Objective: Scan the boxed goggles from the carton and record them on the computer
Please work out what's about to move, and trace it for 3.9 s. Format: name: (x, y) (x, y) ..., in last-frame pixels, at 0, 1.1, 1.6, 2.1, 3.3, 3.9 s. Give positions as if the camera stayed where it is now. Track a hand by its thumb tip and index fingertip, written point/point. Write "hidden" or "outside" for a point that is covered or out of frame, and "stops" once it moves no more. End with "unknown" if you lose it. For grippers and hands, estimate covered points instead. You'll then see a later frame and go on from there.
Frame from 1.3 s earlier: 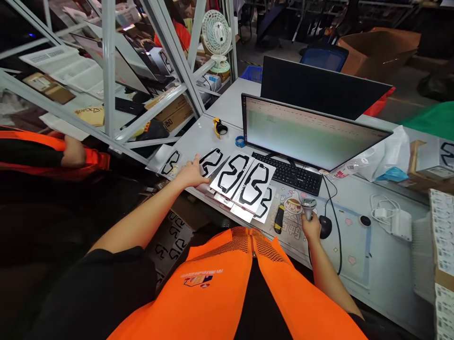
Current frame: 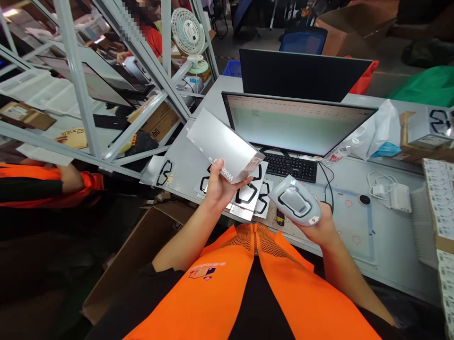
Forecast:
handheld barcode scanner: (297, 201) (293, 195) (297, 195) (304, 199) (308, 186) (299, 192)
silver goggle box: (225, 176) (225, 176) (229, 174) (224, 175) (194, 170) (176, 171)
silver goggle box: (224, 147) (153, 170) stops
left hand: (222, 158)/(232, 153) (162, 176)/(152, 169) (227, 180)/(224, 164) (221, 193)/(209, 163) (191, 191)/(171, 161) (184, 180)/(167, 170)
right hand: (284, 213)/(287, 198) (282, 204)/(289, 207) (288, 205)/(294, 209) (297, 208)/(303, 213) (299, 201)/(297, 194) (288, 200)/(296, 204)

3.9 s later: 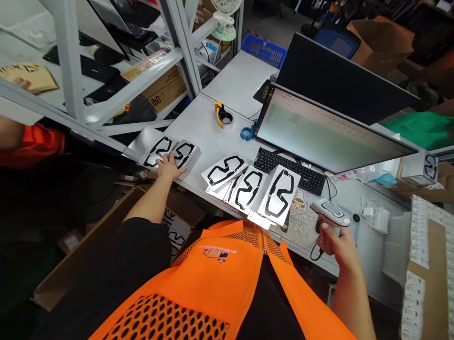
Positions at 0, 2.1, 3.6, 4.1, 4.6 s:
handheld barcode scanner: (331, 213) (344, 211) (337, 220) (355, 225) (365, 229)
silver goggle box: (223, 172) (205, 159) (192, 168) stops
silver goggle box: (247, 188) (247, 188) (227, 175) (238, 177) (315, 203)
left hand: (191, 168)/(170, 152) (209, 176)/(188, 152) (224, 183)/(206, 163) (210, 186)/(190, 161) (263, 197)/(244, 168)
right hand: (321, 221)/(320, 223) (342, 227)/(330, 216) (335, 233)/(325, 229) (350, 239)/(338, 232) (359, 249)/(343, 228)

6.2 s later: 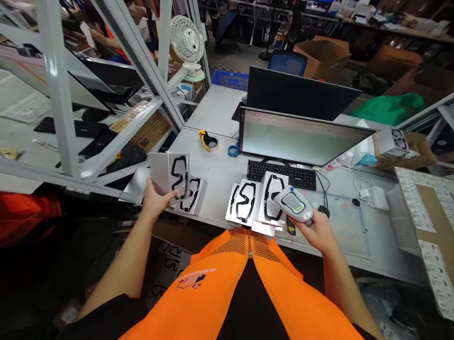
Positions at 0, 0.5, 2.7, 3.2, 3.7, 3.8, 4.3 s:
handheld barcode scanner: (294, 204) (299, 209) (368, 214) (347, 209) (329, 205) (328, 205) (318, 203)
silver goggle box: (273, 197) (273, 197) (307, 217) (174, 183) (138, 183) stops
silver goggle box: (171, 175) (129, 187) (140, 190) (140, 190) hidden hidden hidden
left hand: (180, 189)/(152, 174) (140, 189)/(114, 187) (289, 233)/(304, 204) (185, 197)/(164, 170) (157, 187)/(133, 176) (158, 186)/(135, 175) (245, 214)/(229, 192)
right hand: (291, 216)/(291, 211) (294, 222)/(296, 217) (380, 232)/(361, 219) unknown

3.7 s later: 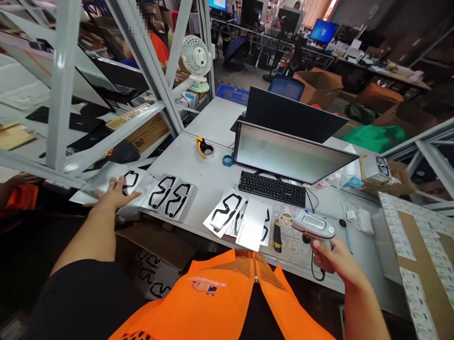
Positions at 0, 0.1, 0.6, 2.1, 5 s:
handheld barcode scanner: (314, 224) (313, 224) (304, 221) (310, 221) (288, 231)
silver goggle box: (224, 212) (224, 212) (230, 208) (159, 187) (149, 188)
silver goggle box: (252, 223) (252, 223) (252, 223) (252, 223) (208, 193)
left hand: (145, 189)/(122, 175) (146, 188)/(124, 174) (232, 226)/(218, 202) (168, 200)/(142, 186) (213, 210)/(194, 187)
right hand: (309, 240)/(309, 238) (308, 238)/(306, 235) (302, 235)/(301, 235) (314, 235)/(306, 232) (288, 245)/(286, 238)

